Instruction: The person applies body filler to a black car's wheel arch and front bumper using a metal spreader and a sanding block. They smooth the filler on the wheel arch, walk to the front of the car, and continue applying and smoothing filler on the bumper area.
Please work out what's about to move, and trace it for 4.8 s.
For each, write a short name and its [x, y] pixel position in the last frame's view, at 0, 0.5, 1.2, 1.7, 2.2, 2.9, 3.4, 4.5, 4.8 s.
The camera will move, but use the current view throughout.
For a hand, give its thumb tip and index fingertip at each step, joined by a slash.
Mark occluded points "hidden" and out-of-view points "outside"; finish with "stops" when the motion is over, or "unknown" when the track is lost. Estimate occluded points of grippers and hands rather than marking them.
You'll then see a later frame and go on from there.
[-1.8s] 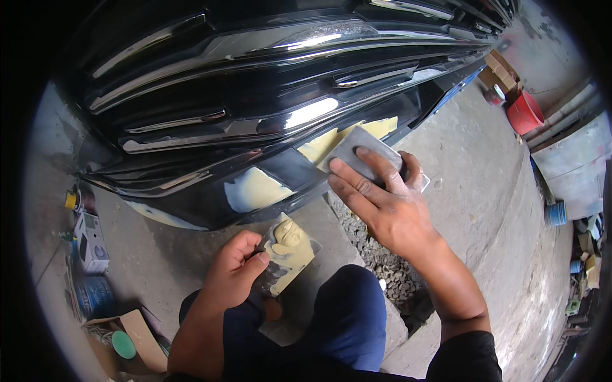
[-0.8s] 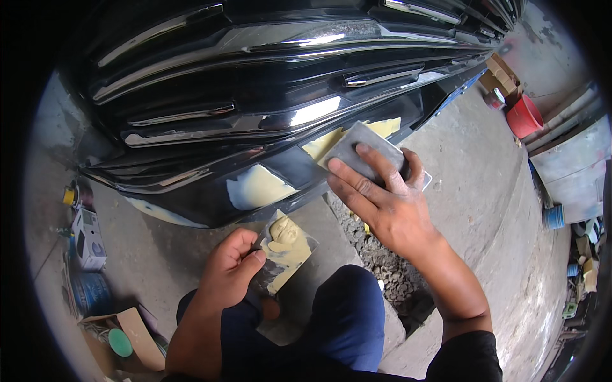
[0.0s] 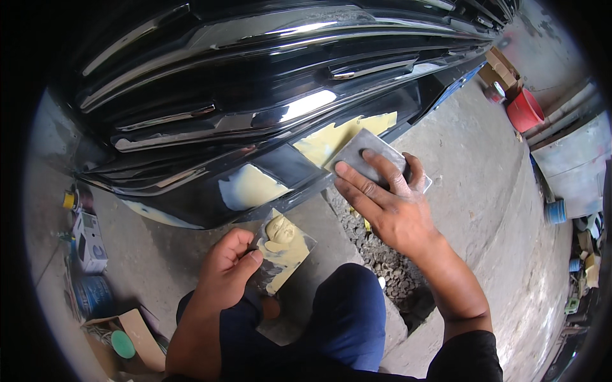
metal palette with a lump of yellow filler: [280, 251] [280, 249] [268, 238] [255, 232] [250, 232] [248, 233] [245, 234] [255, 232] [254, 230]
flat rectangular metal spreader: [376, 166] [371, 162] [368, 169] [369, 172] [378, 164] [330, 243] [352, 149] [395, 139] [365, 167]
left hand: [259, 253]/[260, 244] [260, 251]/[262, 243] [249, 243]/[249, 228] [240, 241]/[236, 219] [236, 240]/[232, 218] unknown
right hand: [359, 199]/[343, 184] [368, 195]/[340, 175] [363, 198]/[334, 174] [364, 200]/[342, 177] [367, 195]/[351, 170] [335, 276]/[317, 257] [351, 184]/[327, 148] [384, 169]/[369, 131] [361, 196]/[346, 159]

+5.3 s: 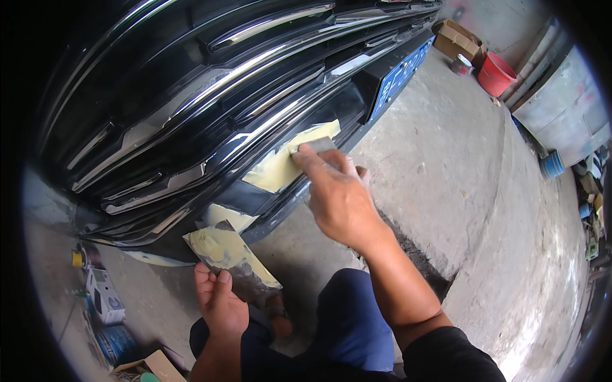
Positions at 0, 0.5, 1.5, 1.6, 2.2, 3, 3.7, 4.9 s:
flat rectangular metal spreader: [325, 163] [347, 141] [312, 279] [308, 274] [310, 186] [320, 189] [320, 187] [306, 192]
right hand: [323, 191]/[302, 157] [339, 164]/[326, 129] [310, 294]/[286, 268] [312, 301]/[287, 277] [306, 213]/[277, 186] [318, 217]/[284, 200] [315, 218]/[286, 200] [307, 223]/[276, 194]

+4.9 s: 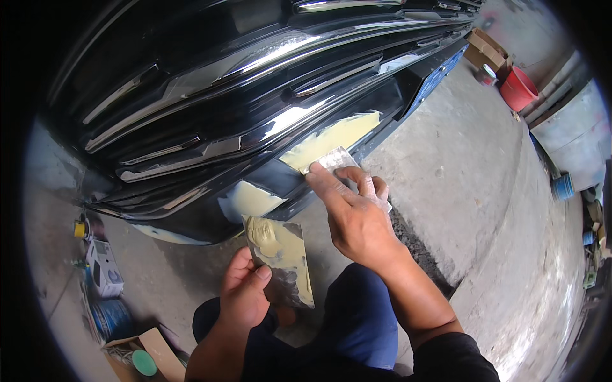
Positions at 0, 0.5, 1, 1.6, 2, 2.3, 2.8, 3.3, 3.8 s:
metal palette with a lump of yellow filler: hidden [279, 258] [274, 256] [271, 254] [265, 251] [261, 248] [308, 282] [276, 305] [281, 304]
flat rectangular metal spreader: [344, 180] [354, 161] [360, 166] [357, 179] [364, 186] [329, 256] [329, 236] [277, 257] [285, 257]
right hand: [341, 211]/[314, 177] [348, 191]/[327, 157] [358, 193]/[329, 169] [341, 209]/[326, 194] [353, 218]/[334, 201] [332, 285]/[314, 265] [355, 247]/[335, 211] [288, 219]/[278, 181] [305, 219]/[300, 185]

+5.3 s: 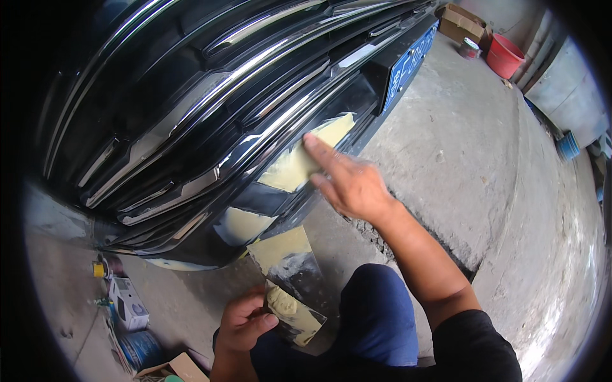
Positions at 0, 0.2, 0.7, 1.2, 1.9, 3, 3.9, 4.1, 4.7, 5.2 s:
metal palette with a lump of yellow filler: [292, 313] [292, 311] [286, 308] [320, 292] [297, 247] [255, 251] [254, 264] [255, 264] stops
flat rectangular metal spreader: [290, 267] [291, 266] [285, 263] [339, 244] [357, 251] [359, 194] [325, 183] [323, 184] [323, 185] [318, 185]
left hand: [274, 319]/[282, 302] [274, 317]/[283, 301] [270, 315]/[280, 293] [304, 297]/[316, 268] [294, 271]/[279, 233] [261, 277]/[240, 247] [259, 289]/[236, 259] [261, 290]/[238, 259] stops
right hand: [317, 178]/[311, 139] [349, 143]/[362, 108] [359, 151]/[368, 126] [372, 255]/[333, 220] [355, 281]/[349, 253] [358, 220]/[349, 199] [325, 214]/[307, 201] [324, 213]/[304, 201] [324, 215]/[306, 203] [320, 216]/[301, 203]

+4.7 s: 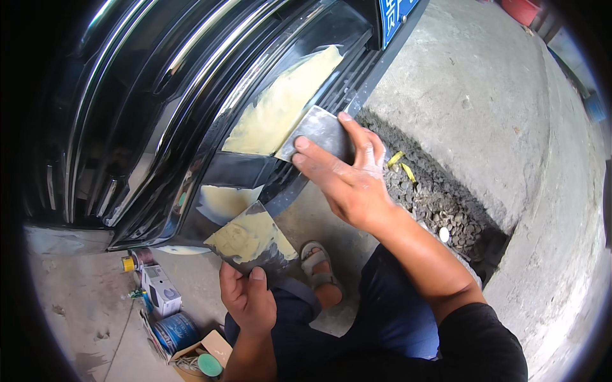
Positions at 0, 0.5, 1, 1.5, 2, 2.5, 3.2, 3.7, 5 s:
flat rectangular metal spreader: [318, 140] [313, 142] [325, 135] [331, 116] [324, 130] [331, 125] [347, 97] [355, 96] [342, 157]
left hand: [259, 274]/[231, 240] [260, 274]/[233, 241] [259, 271]/[233, 239] [259, 272]/[235, 239] [261, 270]/[237, 239] [261, 269]/[240, 237] [260, 271]/[239, 238] [261, 270]/[239, 237] [244, 270]/[217, 229]
right hand: [326, 177]/[298, 166] [321, 179]/[294, 166] [331, 167]/[306, 153] [337, 153]/[312, 139] [325, 163]/[301, 151] [331, 155]/[311, 138] [344, 129]/[328, 108] [352, 124]/[338, 100] [342, 195]/[332, 163]

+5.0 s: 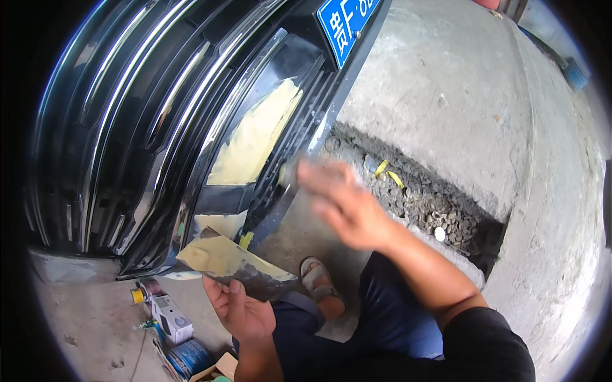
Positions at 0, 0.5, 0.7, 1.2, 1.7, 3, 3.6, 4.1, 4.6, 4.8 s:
metal palette with a lump of yellow filler: [234, 265] [236, 265] [236, 264] [237, 266] [237, 265] [238, 264] [238, 262] [239, 259] [292, 283] [282, 291]
flat rectangular metal spreader: [311, 177] [282, 183] [317, 124] [313, 121] [299, 136] [326, 107] [313, 122] [317, 248] [294, 229] [275, 234]
left hand: [237, 285]/[211, 251] [237, 285]/[213, 254] [238, 285]/[213, 253] [239, 289]/[215, 256] [238, 287]/[215, 255] [238, 285]/[214, 253] [240, 282]/[218, 251] [240, 276]/[220, 242] [284, 299]/[288, 261] [270, 302]/[271, 264]
right hand: [316, 211]/[301, 183] [286, 207]/[269, 174] [308, 155]/[302, 120] [304, 155]/[296, 121] [299, 175]/[282, 146] [316, 139]/[309, 107] [306, 154]/[296, 125] [326, 271]/[308, 244] [331, 155]/[312, 136] [307, 114]/[320, 87]

